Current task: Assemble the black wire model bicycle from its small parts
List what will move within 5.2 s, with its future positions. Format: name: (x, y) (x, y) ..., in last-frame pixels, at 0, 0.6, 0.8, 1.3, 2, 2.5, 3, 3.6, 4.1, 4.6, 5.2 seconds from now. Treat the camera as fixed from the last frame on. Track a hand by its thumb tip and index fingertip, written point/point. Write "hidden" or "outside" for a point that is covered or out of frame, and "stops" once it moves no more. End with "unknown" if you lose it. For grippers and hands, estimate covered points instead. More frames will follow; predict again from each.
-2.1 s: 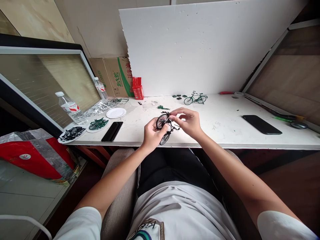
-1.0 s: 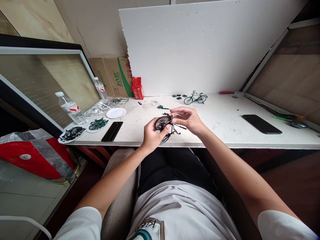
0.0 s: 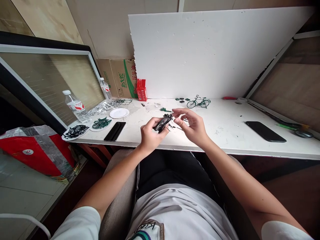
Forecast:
black wire model bicycle: (164, 123) (168, 127) (167, 127) (169, 129) (169, 128) (163, 123) (162, 123) (162, 122) (160, 120) (162, 122) (162, 122)
left hand: (168, 125)/(164, 122) (173, 131)/(168, 125) (172, 130)/(167, 124) (174, 132)/(170, 125) (174, 132)/(170, 125) (169, 126)/(163, 122) (168, 124)/(162, 121) (167, 124)/(162, 121) (165, 122)/(160, 118) (168, 124)/(163, 120) (168, 124)/(163, 120)
right hand: (175, 120)/(172, 113) (177, 124)/(174, 119) (177, 126)/(173, 117) (180, 131)/(176, 122) (179, 133)/(175, 117) (167, 143)/(174, 134) (168, 131)/(171, 131) (166, 130)/(170, 130) (168, 129)/(167, 126) (167, 130)/(171, 131) (166, 129)/(171, 129)

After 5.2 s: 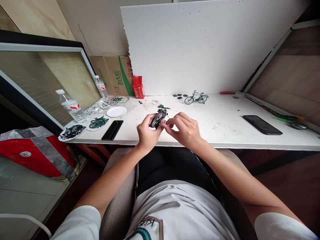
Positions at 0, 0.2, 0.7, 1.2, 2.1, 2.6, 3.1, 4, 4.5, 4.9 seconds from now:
black wire model bicycle: (158, 119) (161, 120) (159, 119) (159, 119) (166, 117) (170, 121) (173, 125) (173, 126) (169, 120) (169, 118)
left hand: (165, 121)/(160, 117) (167, 123)/(162, 118) (166, 122)/(160, 117) (165, 122)/(160, 117) (168, 125)/(166, 109) (174, 127)/(162, 107) (176, 128)/(168, 109) (176, 129)/(167, 111) (173, 126)/(165, 108) (171, 127)/(169, 115)
right hand: (163, 125)/(168, 126) (165, 124)/(173, 130) (165, 124)/(172, 130) (165, 124)/(170, 128) (171, 116)/(171, 117) (177, 112)/(173, 114) (175, 112)/(172, 117) (178, 116)/(172, 120) (173, 115)/(168, 114) (175, 109)/(171, 109)

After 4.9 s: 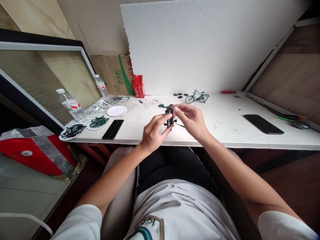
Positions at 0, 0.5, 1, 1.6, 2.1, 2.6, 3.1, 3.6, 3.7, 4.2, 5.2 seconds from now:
left hand: (172, 126)/(170, 114) (171, 123)/(162, 109) (170, 124)/(166, 111) (169, 124)/(168, 113) (168, 124)/(167, 112) (168, 123)/(167, 111) (169, 123)/(168, 111) (170, 126)/(172, 115) (170, 126)/(172, 115) (171, 126)/(173, 115) (170, 125)/(170, 113)
right hand: (176, 108)/(172, 108) (172, 117)/(172, 118) (172, 114)/(171, 115) (171, 118)/(170, 116) (171, 117)/(171, 115) (171, 119)/(170, 117) (173, 115)/(171, 115) (175, 112)/(176, 107) (175, 112)/(176, 106) (175, 113)/(173, 107) (176, 115)/(174, 107)

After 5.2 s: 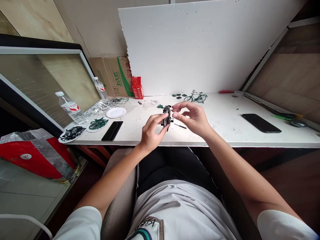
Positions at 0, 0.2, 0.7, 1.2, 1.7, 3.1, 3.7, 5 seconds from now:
black wire model bicycle: (167, 117) (169, 118) (174, 121) (173, 121) (173, 119) (174, 121) (171, 117) (167, 117)
left hand: (168, 125)/(168, 114) (170, 127)/(170, 116) (173, 129)/(169, 115) (173, 128)/(166, 115) (169, 125)/(167, 117) (167, 126)/(167, 124) (167, 130)/(169, 126) (167, 122)/(164, 112)
right hand: (174, 116)/(172, 108) (173, 123)/(171, 103) (177, 126)/(169, 106) (176, 124)/(168, 108) (173, 128)/(168, 110) (168, 135)/(168, 120) (170, 129)/(173, 119) (172, 121)/(173, 121)

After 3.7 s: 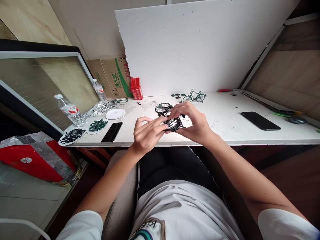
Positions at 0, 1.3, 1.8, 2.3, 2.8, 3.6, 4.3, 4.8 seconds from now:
left hand: (166, 130)/(168, 127) (166, 122)/(163, 112) (169, 124)/(165, 118) (166, 123)/(163, 118) (165, 121)/(162, 116) (167, 123)/(164, 118) (169, 126)/(167, 120) (171, 126)/(170, 119)
right hand: (168, 129)/(171, 120) (171, 122)/(172, 121) (171, 122)/(172, 120) (172, 120)/(175, 107) (170, 117)/(168, 108) (172, 119)/(170, 109) (177, 126)/(176, 119) (177, 129)/(174, 120)

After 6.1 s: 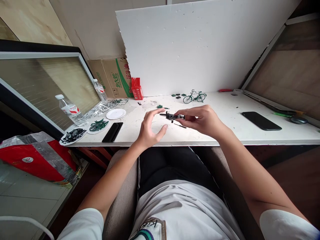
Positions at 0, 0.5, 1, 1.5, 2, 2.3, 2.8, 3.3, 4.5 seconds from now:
black wire model bicycle: (173, 117) (170, 111) (167, 109) (160, 106) (156, 108) (151, 109) (155, 113) stops
left hand: (168, 125)/(164, 110) (158, 109)/(165, 119) (160, 114)/(164, 114) (159, 116)/(163, 116) (157, 117)/(159, 117) (154, 118)/(154, 119) (156, 120)/(157, 121) (157, 121)/(158, 121) (158, 121)/(159, 122)
right hand: (177, 121)/(174, 117) (174, 121)/(169, 118) (174, 120)/(168, 118) (172, 118)/(168, 115) (183, 107)/(179, 103) (191, 110)/(189, 110) (185, 116)/(187, 118) (186, 115)/(185, 118) (181, 110)/(181, 114)

